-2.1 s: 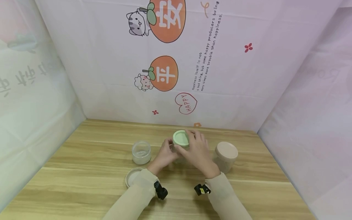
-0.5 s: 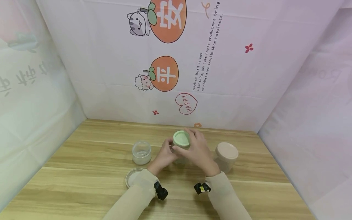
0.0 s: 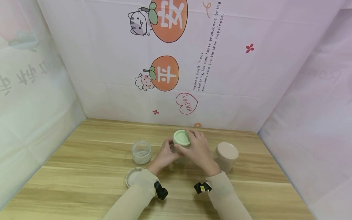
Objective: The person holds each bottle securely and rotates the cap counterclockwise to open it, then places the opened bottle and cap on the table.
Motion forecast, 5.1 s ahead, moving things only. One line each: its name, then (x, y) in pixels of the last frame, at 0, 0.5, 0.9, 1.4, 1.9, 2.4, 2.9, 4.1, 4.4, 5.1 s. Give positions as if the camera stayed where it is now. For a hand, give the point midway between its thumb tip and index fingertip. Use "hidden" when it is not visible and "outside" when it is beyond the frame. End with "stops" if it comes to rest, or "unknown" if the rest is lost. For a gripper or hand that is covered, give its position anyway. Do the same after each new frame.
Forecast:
green jar lid: (183, 138) (183, 135) (183, 137) (188, 143) (192, 151) (197, 164) (192, 174) (182, 181) stops
right hand: (183, 138) (184, 135) (185, 136) (190, 142) (193, 151) (197, 162) (195, 173) (186, 180) (184, 181) (187, 178)

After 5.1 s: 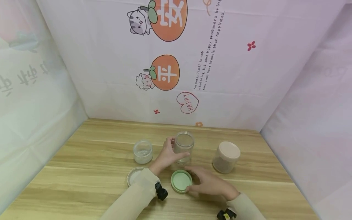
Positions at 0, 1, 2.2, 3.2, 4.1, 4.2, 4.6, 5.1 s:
left hand: (186, 145) (185, 139) (220, 150) (228, 157) stops
right hand: (188, 178) (203, 158) (229, 147) (230, 146) (229, 147) stops

